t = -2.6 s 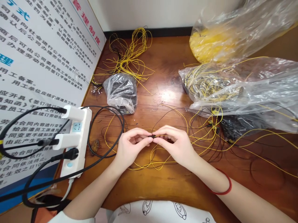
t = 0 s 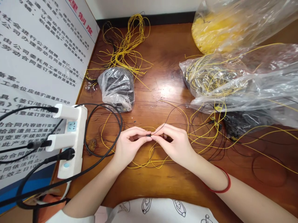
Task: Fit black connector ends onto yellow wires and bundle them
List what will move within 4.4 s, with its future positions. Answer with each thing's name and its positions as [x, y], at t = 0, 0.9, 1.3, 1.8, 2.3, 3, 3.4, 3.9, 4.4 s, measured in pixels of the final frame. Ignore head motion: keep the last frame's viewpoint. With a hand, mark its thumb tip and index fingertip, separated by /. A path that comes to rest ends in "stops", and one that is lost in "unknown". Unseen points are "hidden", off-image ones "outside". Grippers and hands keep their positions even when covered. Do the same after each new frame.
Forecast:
right hand: [152, 135]/[152, 140] [155, 134]/[154, 138] [154, 135]/[154, 140] [156, 135]/[156, 139] [156, 135]/[156, 139] [155, 136]/[155, 139] [154, 135]/[155, 140] [154, 138]/[152, 132] [152, 136]/[152, 137]

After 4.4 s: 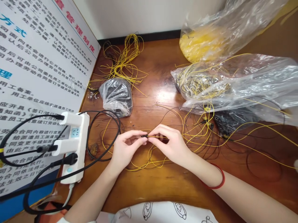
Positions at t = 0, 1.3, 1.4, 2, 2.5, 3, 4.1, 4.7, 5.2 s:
left hand: [147, 138]/[147, 134] [149, 139]/[146, 135] [149, 141]/[145, 134] [149, 141]/[145, 140] [150, 142]/[144, 138] [150, 140]/[144, 137] [150, 142]/[144, 139] [150, 139]/[146, 137] [149, 141]/[149, 142]
right hand: [148, 137]/[148, 138] [150, 136]/[150, 140] [151, 136]/[150, 140] [150, 138]/[149, 140] [149, 139]/[148, 136] [156, 138]/[155, 142] [152, 141]/[149, 145] [151, 138]/[151, 137] [146, 138]/[147, 140]

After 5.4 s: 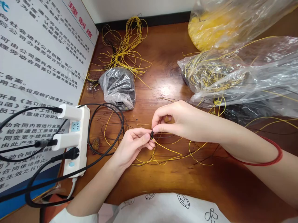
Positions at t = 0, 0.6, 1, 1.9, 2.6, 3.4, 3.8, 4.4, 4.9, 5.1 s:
left hand: [154, 134]/[153, 134] [153, 133]/[154, 134] [152, 133]/[149, 131] [153, 134]/[147, 132] [150, 134]/[143, 133] [150, 135]/[145, 137] [149, 135]/[147, 136] [151, 136]/[148, 134] [153, 137]/[154, 136] [155, 138]/[154, 138]
right hand: [154, 129]/[154, 133] [156, 115]/[158, 121] [159, 140]/[159, 141] [161, 135]/[156, 143] [156, 136]/[156, 141] [156, 136]/[159, 144] [154, 137]/[159, 146] [149, 128]/[149, 133] [141, 127]/[142, 133] [142, 128]/[141, 133]

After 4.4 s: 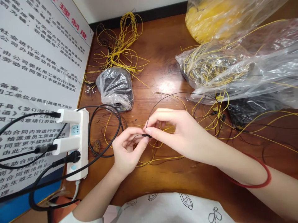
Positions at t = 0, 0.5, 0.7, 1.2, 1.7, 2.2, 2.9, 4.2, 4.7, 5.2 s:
left hand: [149, 137]/[147, 135] [152, 138]/[153, 137] [154, 139]/[153, 139] [150, 131]/[143, 133] [151, 134]/[142, 139] [150, 134]/[142, 139] [149, 135]/[143, 142] [149, 138]/[144, 143] stops
right hand: [147, 129]/[147, 135] [139, 128]/[140, 134] [140, 129]/[139, 134] [149, 137]/[148, 133] [151, 135]/[151, 136] [155, 134]/[154, 134] [157, 133]/[157, 138] [152, 137]/[156, 146] [154, 135]/[156, 142] [158, 136]/[155, 142]

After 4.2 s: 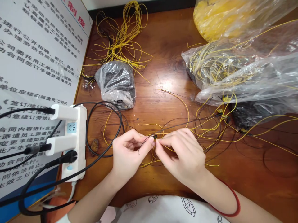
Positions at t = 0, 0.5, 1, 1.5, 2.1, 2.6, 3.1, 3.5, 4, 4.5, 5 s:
left hand: [153, 139]/[148, 145] [154, 141]/[149, 146] [154, 140]/[148, 146] [153, 139]/[147, 145] [155, 139]/[145, 145] [158, 142]/[147, 148] [155, 139]/[147, 144] [153, 140]/[149, 144] [152, 136]/[144, 143] [151, 138]/[144, 145] [154, 137]/[145, 145]
right hand: [157, 139]/[160, 148] [159, 137]/[161, 144] [163, 137]/[160, 144] [164, 135]/[156, 142] [161, 135]/[159, 140] [160, 138]/[157, 144] [161, 138]/[158, 140] [159, 137]/[158, 141] [159, 136]/[158, 138] [161, 135]/[159, 138] [158, 135]/[157, 138]

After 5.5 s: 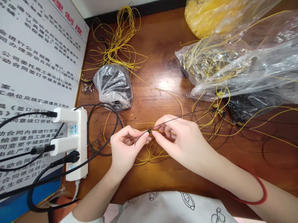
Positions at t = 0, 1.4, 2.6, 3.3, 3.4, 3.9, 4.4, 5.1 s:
left hand: [150, 134]/[142, 140] [154, 136]/[144, 141] [153, 135]/[142, 140] [153, 133]/[143, 135] [153, 133]/[142, 135] [151, 134]/[146, 131] stops
right hand: [155, 132]/[155, 133] [156, 131]/[156, 136] [156, 134]/[156, 132] [156, 133]/[158, 139] [156, 133]/[157, 137] [157, 132]/[155, 136] [151, 132]/[152, 135] [154, 132]/[153, 132]

